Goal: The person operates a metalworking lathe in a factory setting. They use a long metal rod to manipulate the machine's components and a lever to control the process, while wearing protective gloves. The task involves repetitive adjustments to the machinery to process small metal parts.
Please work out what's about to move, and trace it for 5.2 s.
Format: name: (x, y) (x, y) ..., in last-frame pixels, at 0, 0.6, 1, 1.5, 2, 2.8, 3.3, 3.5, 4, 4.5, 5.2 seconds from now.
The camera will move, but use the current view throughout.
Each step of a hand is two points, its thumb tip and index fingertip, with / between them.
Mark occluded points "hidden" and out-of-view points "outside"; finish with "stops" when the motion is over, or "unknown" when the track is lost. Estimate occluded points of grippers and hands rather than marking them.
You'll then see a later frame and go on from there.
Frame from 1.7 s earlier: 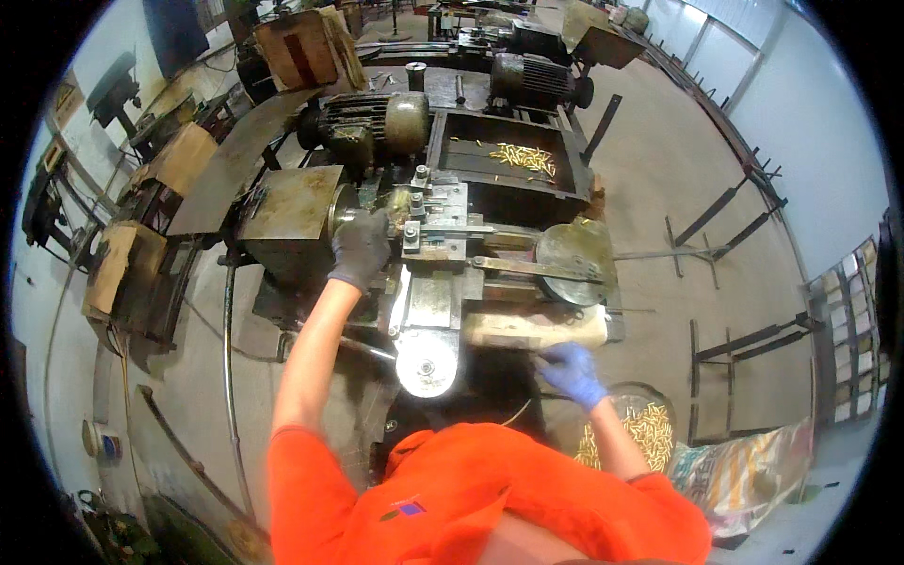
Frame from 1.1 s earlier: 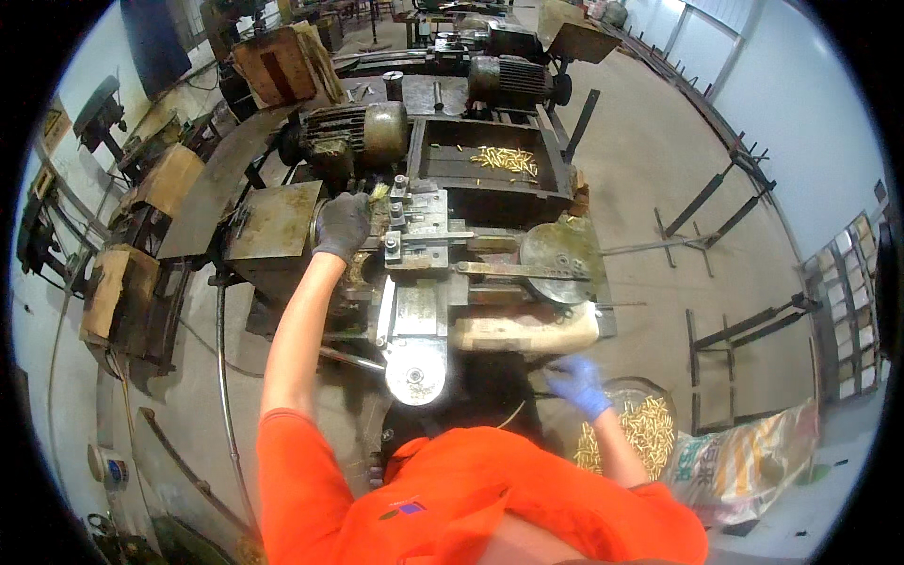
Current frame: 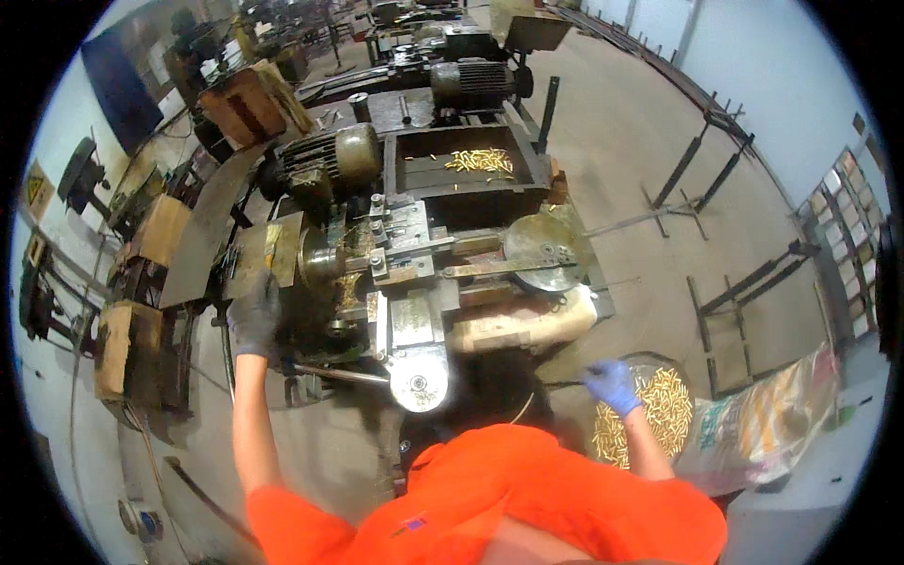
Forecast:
long curved steel lever: (243, 420) (243, 420) (243, 420) (243, 420) (243, 420) (243, 420) (241, 409) (238, 410) (217, 412) (201, 415) (201, 415)
left hand: (271, 279)/(262, 271) (330, 329)/(322, 324) (336, 335)/(331, 330) (343, 323)/(341, 316) (450, 337)/(444, 345) (273, 385)/(270, 380) (265, 452)/(267, 463) (264, 455)/(265, 461) (223, 464)/(219, 460) (216, 414)/(207, 408) (272, 376)/(272, 379)
right hand: (582, 374)/(589, 369) (656, 385)/(656, 392) (617, 393)/(628, 390) (615, 373)/(619, 370) (452, 378)/(451, 358) (402, 318)/(409, 305) (359, 276)/(372, 256) (359, 279)/(365, 263) (336, 285)/(351, 261) (368, 280)/(383, 262) (611, 259)/(618, 242)

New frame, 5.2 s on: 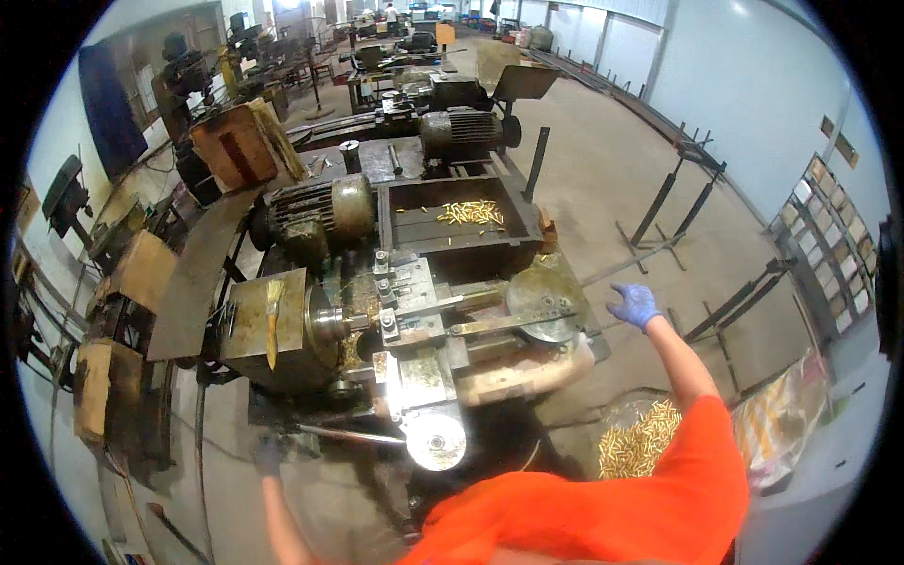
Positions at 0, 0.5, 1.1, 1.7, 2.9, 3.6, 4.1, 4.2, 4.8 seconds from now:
short chrome lever with round hub: (346, 434) (341, 448) (343, 431) (339, 434) (345, 483) (348, 497) stops
long steel lever on large disc: (629, 261) (648, 295) (669, 367) (668, 383) (654, 296) (668, 342) (668, 348) stops
steel lathe tool slide: (410, 302) (408, 303) (406, 300) (395, 310) (413, 318) stops
left hand: (271, 433)/(270, 435) (285, 413)/(283, 416) (282, 389)/(282, 392) (279, 391)/(278, 392) (292, 478)/(298, 486) (300, 502)/(306, 507) (295, 494)/(297, 499) (295, 495)/(298, 499) (297, 498)/(305, 506)
right hand: (609, 306)/(614, 289) (628, 302)/(634, 297) (690, 386)/(700, 388) (685, 402)/(693, 401) (658, 297)/(667, 289) (694, 351)/(699, 350) (692, 360)/(701, 357) stops

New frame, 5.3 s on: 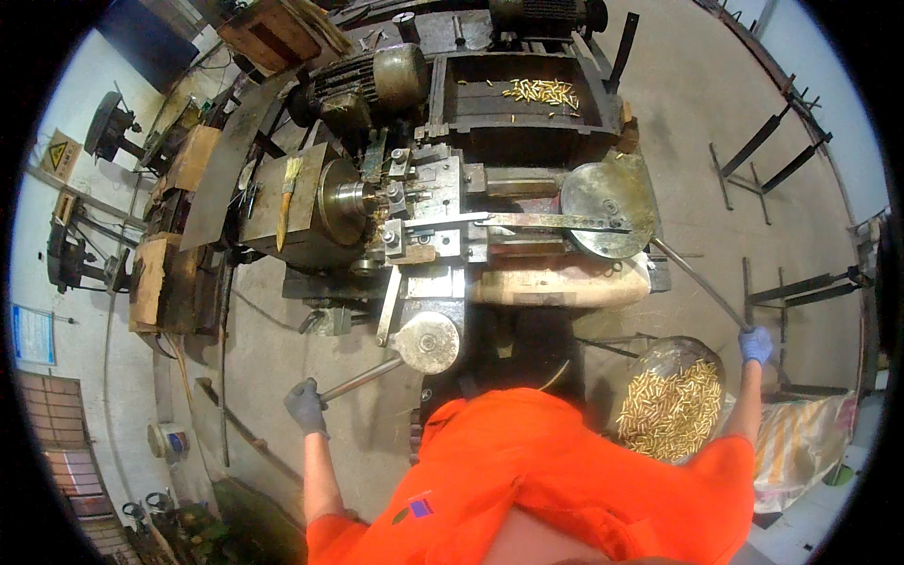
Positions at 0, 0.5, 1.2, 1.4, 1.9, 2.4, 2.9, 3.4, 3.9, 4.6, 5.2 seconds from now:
short chrome lever with round hub: (350, 384) (358, 378) stops
long steel lever on large disc: (725, 305) (726, 310) (728, 310) (728, 313) (727, 317) (726, 320) (726, 327) (725, 331) (724, 336) (720, 344) (715, 347)
left hand: (311, 380)/(315, 384) (333, 353)/(331, 351) (346, 350)/(344, 349) (344, 352)/(343, 351) (347, 349)/(345, 350) (345, 348)/(342, 348) (345, 350)/(341, 349) (344, 349)/(341, 348) (343, 348)/(340, 351) (340, 348)/(338, 354) (342, 347)/(342, 346)
right hand: (746, 332)/(753, 333) (743, 333)/(751, 336) (742, 335)/(751, 340) (741, 337)/(751, 341) (740, 342)/(749, 347) (737, 346)/(746, 352) (736, 351)/(745, 359) (731, 361)/(742, 364) (728, 366)/(739, 371) (722, 377)/(734, 381) (710, 371)/(722, 372)

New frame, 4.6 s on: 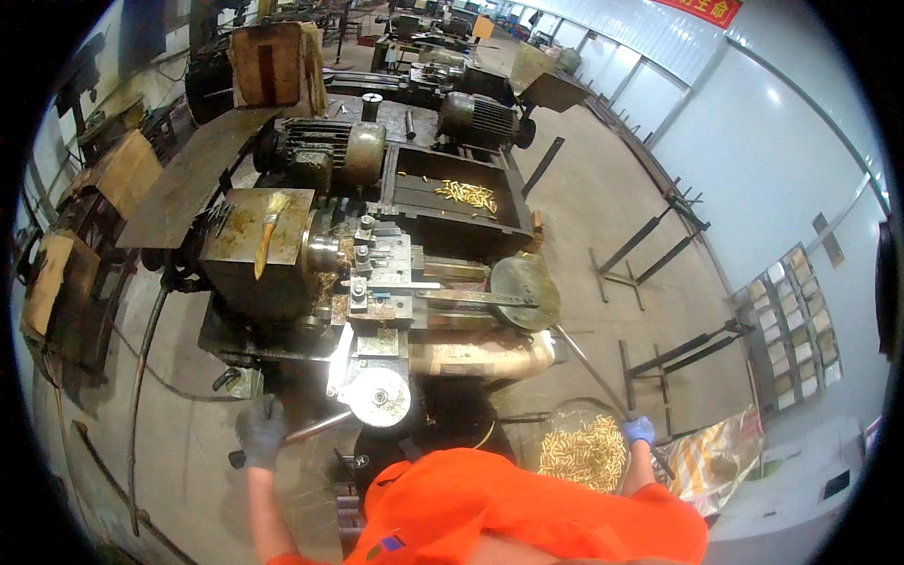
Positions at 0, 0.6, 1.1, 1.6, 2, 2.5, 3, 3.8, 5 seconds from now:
short chrome lever with round hub: (299, 434) (301, 433) (281, 446) (301, 474) (324, 502) (329, 498) (355, 453) stops
long steel lever on large disc: (617, 398) (614, 401) (613, 351) (600, 281) (615, 315) (615, 328) (619, 360) (624, 379) (618, 383)
steel lathe tool slide: (383, 273) (384, 273) (376, 278) (377, 291) (367, 307) (366, 306) (370, 300) (371, 288) (374, 285)
left hand: (277, 402)/(273, 409) (280, 401)/(278, 400) (235, 431)/(237, 433) (263, 473)/(270, 480) (302, 514)/(313, 527) (307, 515)/(322, 529) (374, 453)/(362, 443) (366, 455)/(358, 438) (368, 455)/(359, 434)
right hand: (625, 422)/(636, 425) (614, 419)/(624, 419) (599, 347)/(604, 344) (590, 286)/(598, 275) (612, 310)/(620, 312) (613, 324)/(621, 329) (612, 357)/(622, 361) (640, 394)/(647, 397) (639, 403)/(648, 407)

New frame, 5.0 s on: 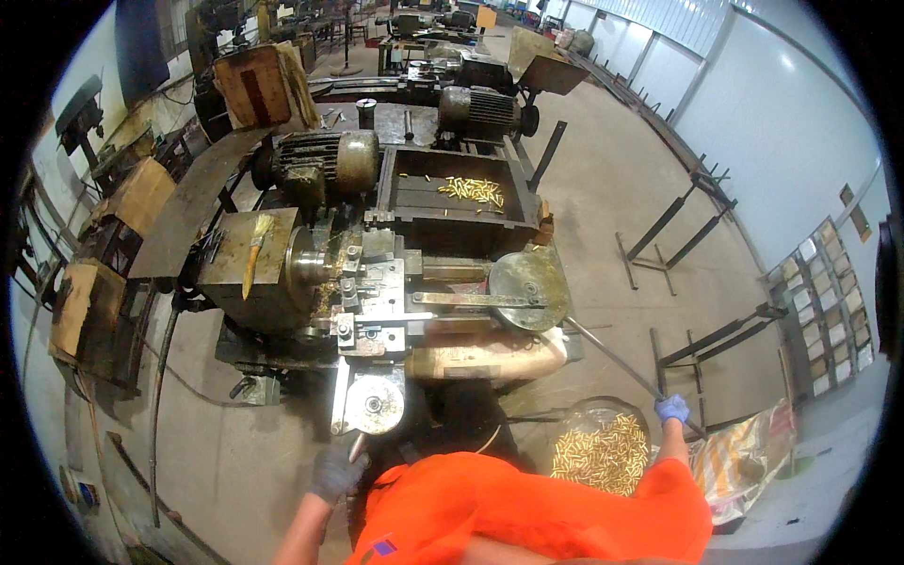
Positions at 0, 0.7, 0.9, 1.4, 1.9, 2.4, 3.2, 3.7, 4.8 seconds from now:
short chrome lever with round hub: (353, 453) (354, 453) (354, 453) (354, 453) (356, 453) (354, 458) (334, 485) (301, 387) (292, 398)
long steel lever on large disc: (638, 379) (638, 384) (637, 384) (635, 392) (634, 398) (626, 397) (602, 250) (626, 326) (603, 269)
steel lathe tool slide: (373, 292) (372, 294) (373, 294) (372, 294) (374, 293) (372, 294) (385, 303) (386, 263) (381, 264)
left hand: (366, 460)/(359, 439) (366, 460)/(361, 439) (366, 460)/(360, 443) (366, 461)/(360, 444) (367, 460)/(361, 444) (363, 470)/(356, 453) (279, 488)/(292, 500) (245, 332)/(244, 334) (250, 352)/(248, 352)
right hand: (659, 400)/(670, 403) (657, 406)/(667, 411) (656, 409)/(665, 413) (653, 416)/(665, 418) (651, 425)/(662, 429) (591, 368)/(603, 362) (580, 268)/(589, 263) (599, 319)/(612, 320) (581, 284)/(591, 279)

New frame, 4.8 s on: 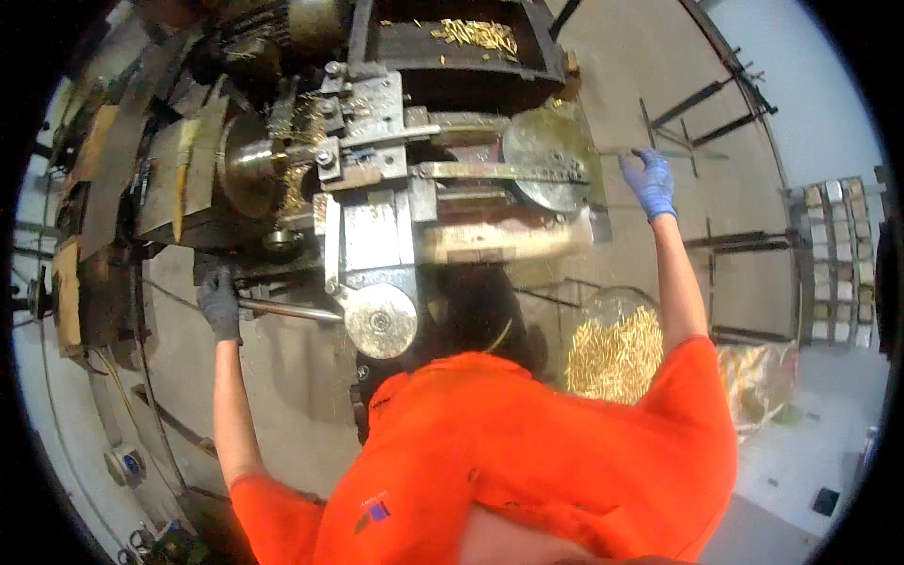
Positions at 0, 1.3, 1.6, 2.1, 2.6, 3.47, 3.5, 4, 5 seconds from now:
long curved steel lever: (147, 374) (147, 374) (147, 374) (147, 374) (147, 374) (147, 374) (147, 374) (147, 374) (151, 357)
short chrome lever with round hub: (278, 308) (301, 288) (301, 288) (301, 288) (308, 290) (299, 290) (298, 290) (296, 290) (283, 295)
left hand: (225, 267)/(223, 265) (233, 289)/(221, 283) (251, 284)/(250, 294) (239, 306)/(236, 302) (244, 244)/(247, 248) (243, 245)/(244, 248) (242, 245)/(244, 247) (242, 243)/(245, 247) (140, 376)/(145, 383)
right hand: (624, 160)/(635, 156) (569, 306)/(577, 299) (558, 313)/(566, 306) (545, 198)/(554, 196) (329, 96)/(349, 82) (376, 121)/(392, 110) (376, 123)/(393, 111) (367, 124)/(392, 110) (291, 178)/(320, 149)

